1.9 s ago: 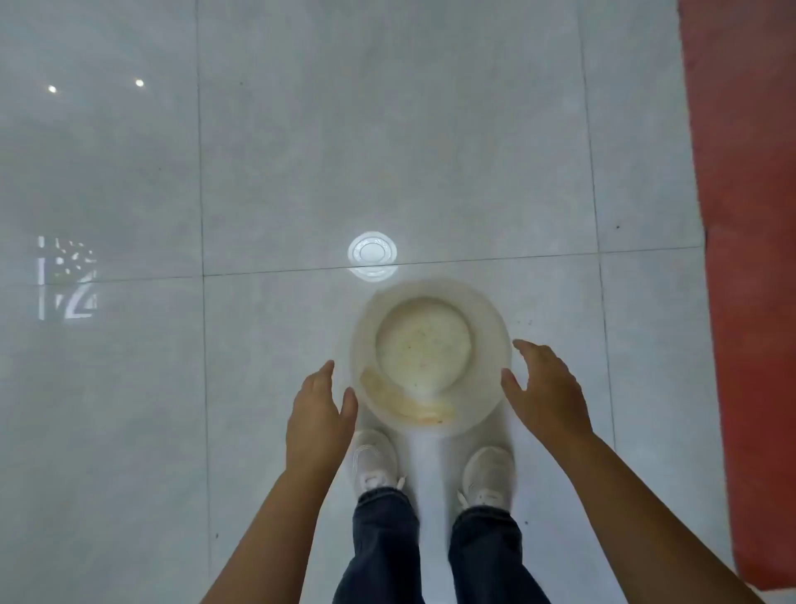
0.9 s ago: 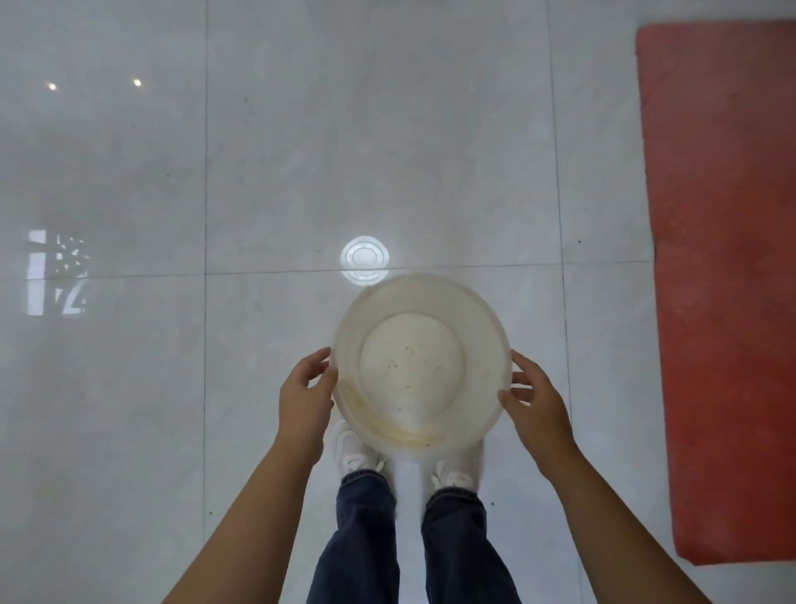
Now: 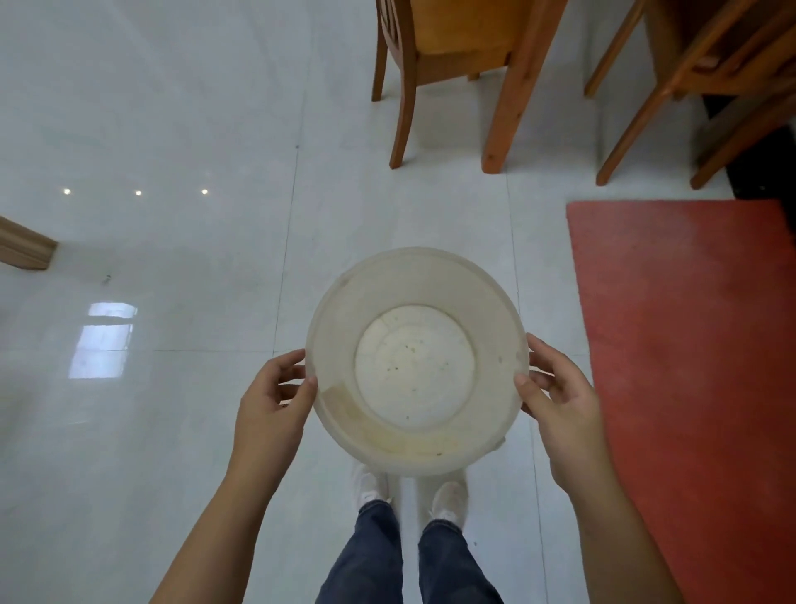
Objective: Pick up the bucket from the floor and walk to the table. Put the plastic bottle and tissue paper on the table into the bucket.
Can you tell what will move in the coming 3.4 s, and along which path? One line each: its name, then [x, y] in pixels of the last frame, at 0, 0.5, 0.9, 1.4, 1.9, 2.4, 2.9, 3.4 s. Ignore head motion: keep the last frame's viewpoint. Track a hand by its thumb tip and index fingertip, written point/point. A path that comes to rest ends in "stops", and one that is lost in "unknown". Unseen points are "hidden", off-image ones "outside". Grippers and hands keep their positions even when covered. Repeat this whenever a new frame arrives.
translucent plastic bucket: [417, 361] [431, 377] [395, 318] [627, 77] outside outside outside outside
left hand: [315, 369]/[311, 351] [262, 371]/[255, 342] [121, 288]/[99, 221] outside outside outside outside outside
right hand: [515, 374]/[526, 337] [599, 380]/[630, 324] [717, 334]/outside unknown

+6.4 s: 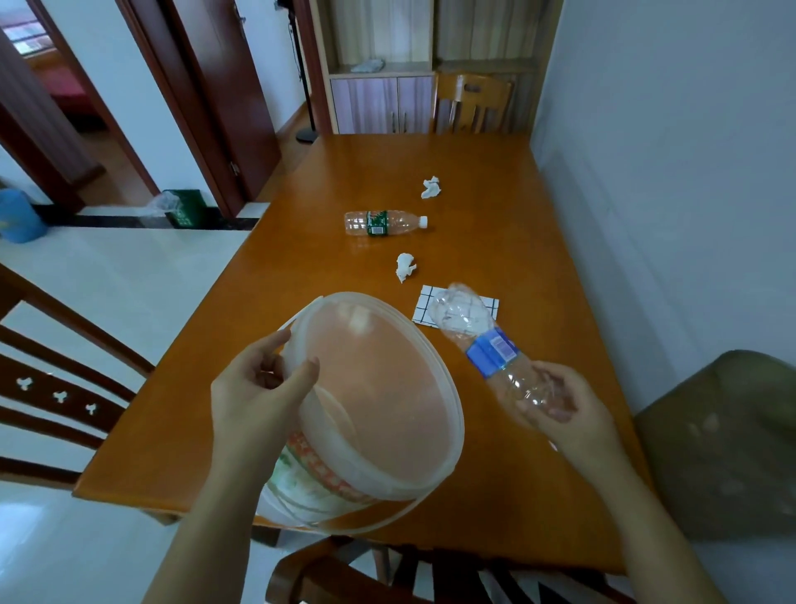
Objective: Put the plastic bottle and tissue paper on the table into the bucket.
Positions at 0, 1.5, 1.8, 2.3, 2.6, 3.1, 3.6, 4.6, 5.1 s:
translucent plastic bucket: [367, 405] [247, 454] [153, 473] [153, 427] [211, 357] [265, 287] [290, 251] [299, 246] [277, 245]
clear bottle with blue label: [500, 359] [303, 447] [190, 474] [183, 431] [239, 350] [287, 288] [307, 255] [318, 251] [297, 249]
white grid-patterned napkin: [455, 310] [455, 310] [455, 310] [455, 310] [455, 310] [455, 310] [455, 310] [452, 323] [438, 348]
left hand: [312, 354]/[290, 323] [174, 422]/[153, 387] [75, 445]/[56, 412] [96, 395]/[80, 369] [165, 319]/[155, 298] [232, 252]/[226, 235] [267, 220]/[263, 204] [275, 217]/[272, 201] [252, 214]/[249, 197]
right hand: [515, 403]/[528, 361] [325, 454]/[323, 395] [290, 425]/[297, 382] [332, 386]/[340, 354] [372, 348]/[382, 324] [415, 307]/[428, 292] [420, 306]/[434, 294] [423, 327]/[432, 322] [415, 342]/[416, 341]

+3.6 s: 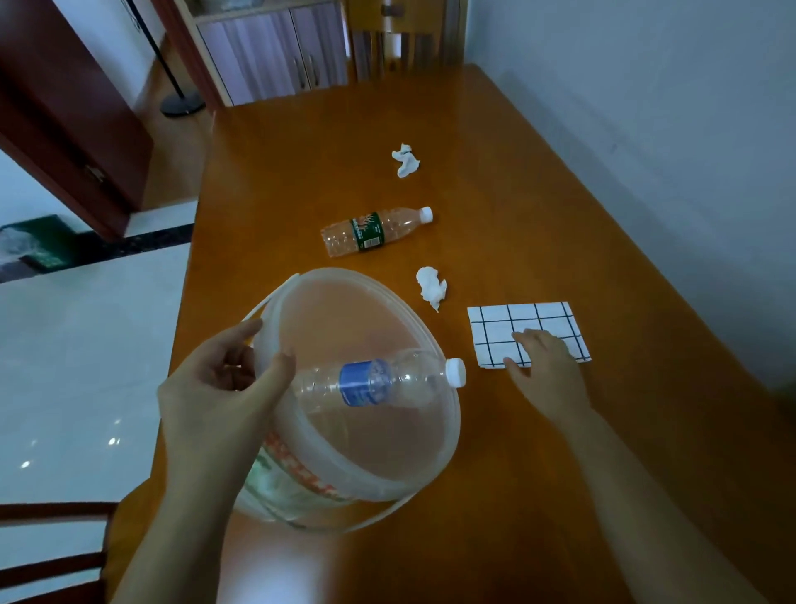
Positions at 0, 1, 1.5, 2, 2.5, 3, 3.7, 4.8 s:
translucent plastic bucket: [354, 392] [373, 382] [358, 420] [354, 490] outside outside outside [172, 521]
clear bottle with blue label: [378, 381] [398, 367] [386, 404] [399, 458] outside outside outside [238, 483]
white grid-patterned napkin: [526, 333] [527, 352] [537, 399] [530, 391] [436, 470] outside outside [195, 536]
left hand: [289, 350]/[265, 317] [309, 343]/[286, 309] [284, 376]/[256, 336] [237, 449]/[210, 409] outside outside outside [82, 477]/[52, 443]
right hand: [507, 357]/[514, 331] [500, 372]/[506, 359] [511, 405]/[510, 401] [550, 386]/[549, 384] [463, 518]/[457, 512] outside outside [404, 408]/[414, 375]

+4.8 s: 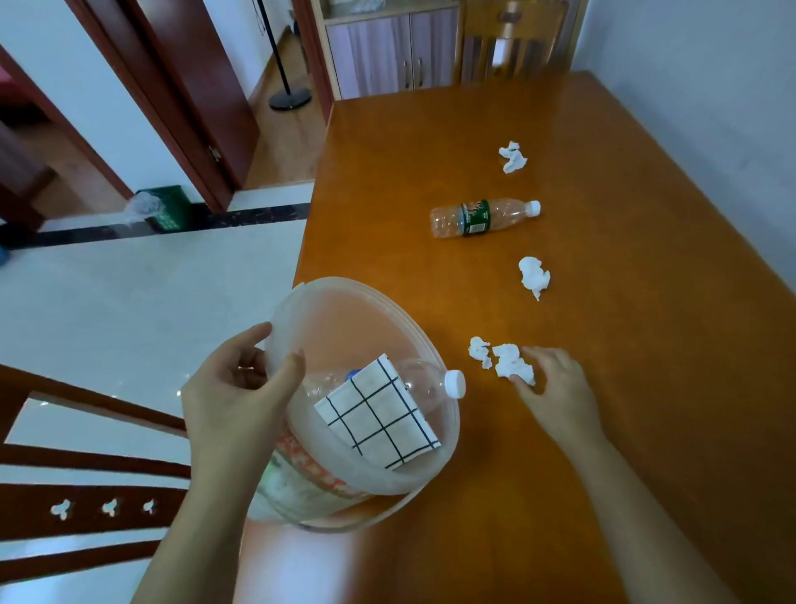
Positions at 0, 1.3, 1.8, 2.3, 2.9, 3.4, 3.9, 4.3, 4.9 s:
translucent plastic bucket: [358, 399] [358, 408] [353, 438] [330, 446] [314, 395] [346, 335] [342, 332] [318, 377] outside
clear bottle with blue label: [410, 381] [413, 387] [347, 407] [387, 417] [367, 371] [394, 321] [390, 316] [370, 350] outside
white grid-patterned napkin: [377, 413] [376, 422] [376, 456] [352, 463] [333, 408] [362, 349] [358, 346] [339, 390] outside
crumpled white tissue: [512, 362] [518, 366] [406, 369] hidden hidden hidden [334, 382] hidden hidden
small crumpled white tissue: [480, 351] [480, 351] [480, 351] [480, 351] [480, 351] [480, 351] [480, 363] [480, 366] [283, 514]
left hand: [303, 346]/[282, 317] [289, 357]/[270, 334] [274, 393]/[256, 357] [244, 401]/[224, 370] [245, 346]/[223, 322] [283, 298]/[266, 272] [276, 299]/[263, 274] [236, 342]/[217, 317] outside
right hand: [514, 374]/[525, 346] [507, 377]/[514, 361] [408, 398]/[405, 368] [407, 416]/[405, 375] [469, 374]/[475, 347] [475, 355]/[483, 329] [471, 363]/[473, 351] [470, 366]/[473, 350] [267, 531]/[257, 504]

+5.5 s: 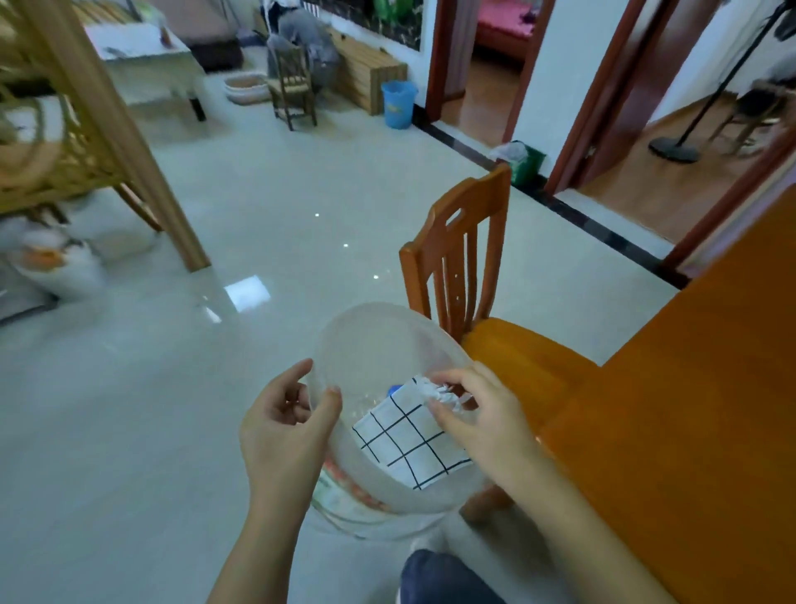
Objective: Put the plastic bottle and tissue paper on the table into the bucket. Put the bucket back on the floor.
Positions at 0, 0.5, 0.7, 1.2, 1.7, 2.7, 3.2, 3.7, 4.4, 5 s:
translucent plastic bucket: [396, 417] [243, 311] [219, 246] [231, 167] [290, 129] [484, 88] [553, 89] [644, 116] [793, 149] outside
clear bottle with blue label: [391, 394] [239, 295] [215, 231] [260, 160] [310, 130] [496, 92] [551, 92] [635, 119] [780, 151] outside
white grid-patterned napkin: [412, 435] [257, 323] [232, 256] [241, 174] [293, 136] [483, 93] [539, 93] [619, 116] [763, 145] outside
crumpled white tissue: hidden [238, 352] [213, 281] [213, 193] [266, 143] [462, 93] [528, 92] hidden hidden hidden
small crumpled white tissue: [439, 394] [262, 287] [228, 252] [219, 186] [268, 130] [467, 80] [529, 78] hidden hidden hidden
left hand: [330, 384]/[315, 360] [175, 305]/[155, 282] [154, 241]/[133, 215] [170, 156]/[163, 132] [253, 109]/[253, 90] [475, 65]/[480, 57] [555, 64]/[562, 59] [654, 87]/[663, 83] outside outside
right hand: [423, 398]/[425, 377] [263, 300]/[258, 289] [238, 243]/[233, 229] [290, 153]/[287, 139] [339, 135]/[344, 122] [522, 109]/[525, 90] [584, 107]/[594, 102] [678, 139]/[686, 136] outside outside

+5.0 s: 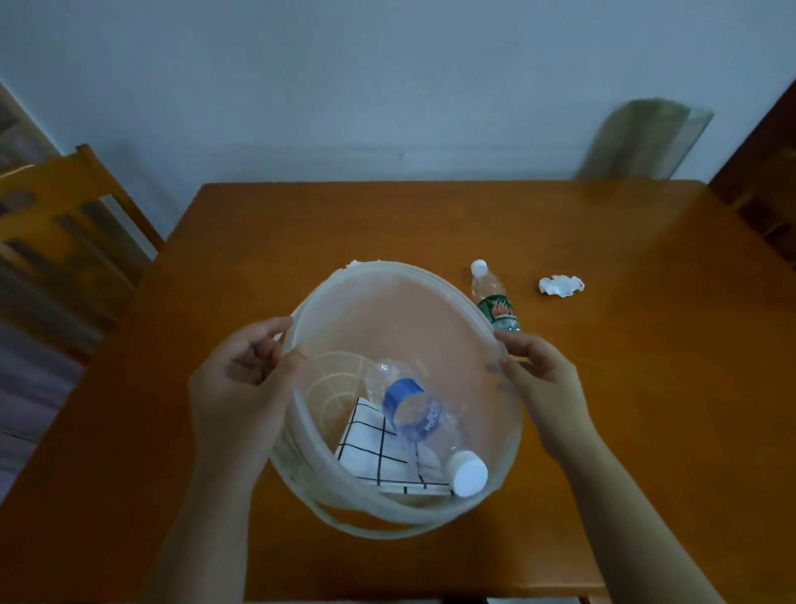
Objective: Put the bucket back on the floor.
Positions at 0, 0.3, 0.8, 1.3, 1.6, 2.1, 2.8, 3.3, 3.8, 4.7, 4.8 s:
translucent plastic bucket: [400, 395] [403, 320] [384, 281] [392, 305] [398, 322] [418, 335] [449, 356] [471, 341] [498, 276] [502, 260] [501, 262]
clear bottle with blue label: [420, 420] [428, 337] [406, 290] [414, 317] [422, 332] [436, 347] [460, 374] [486, 359] [514, 290] [529, 266] [528, 269]
white grid-patterned napkin: [381, 455] [403, 367] [390, 317] [396, 345] [399, 362] [415, 374] [437, 399] [460, 380] [499, 309] [513, 288] [512, 291]
clear bottle with green label: [495, 304] [495, 304] [494, 312] [502, 304] [515, 283] [492, 328] [462, 335] [483, 310] [498, 252] [500, 237] [499, 239]
crumpled white tissue: [561, 285] [561, 285] [561, 285] [561, 285] [561, 285] [561, 285] [561, 285] [561, 285] [561, 285] [548, 299] [549, 305]
left hand: [304, 351]/[300, 323] [322, 293]/[320, 269] [312, 264]/[309, 237] [318, 280]/[311, 258] [318, 292]/[308, 271] [353, 297]/[344, 273] [388, 313]/[381, 284] [409, 297]/[406, 272] [442, 245]/[445, 221] stops
right hand: [495, 353]/[491, 333] [506, 304]/[507, 285] [485, 330]/[510, 303] [496, 323]/[521, 294] [523, 314]/[543, 268] [524, 352]/[515, 299] [491, 348]/[482, 305] [522, 315]/[524, 283] [576, 295]/[575, 280] [544, 294]/[548, 290] [545, 302]/[548, 298]

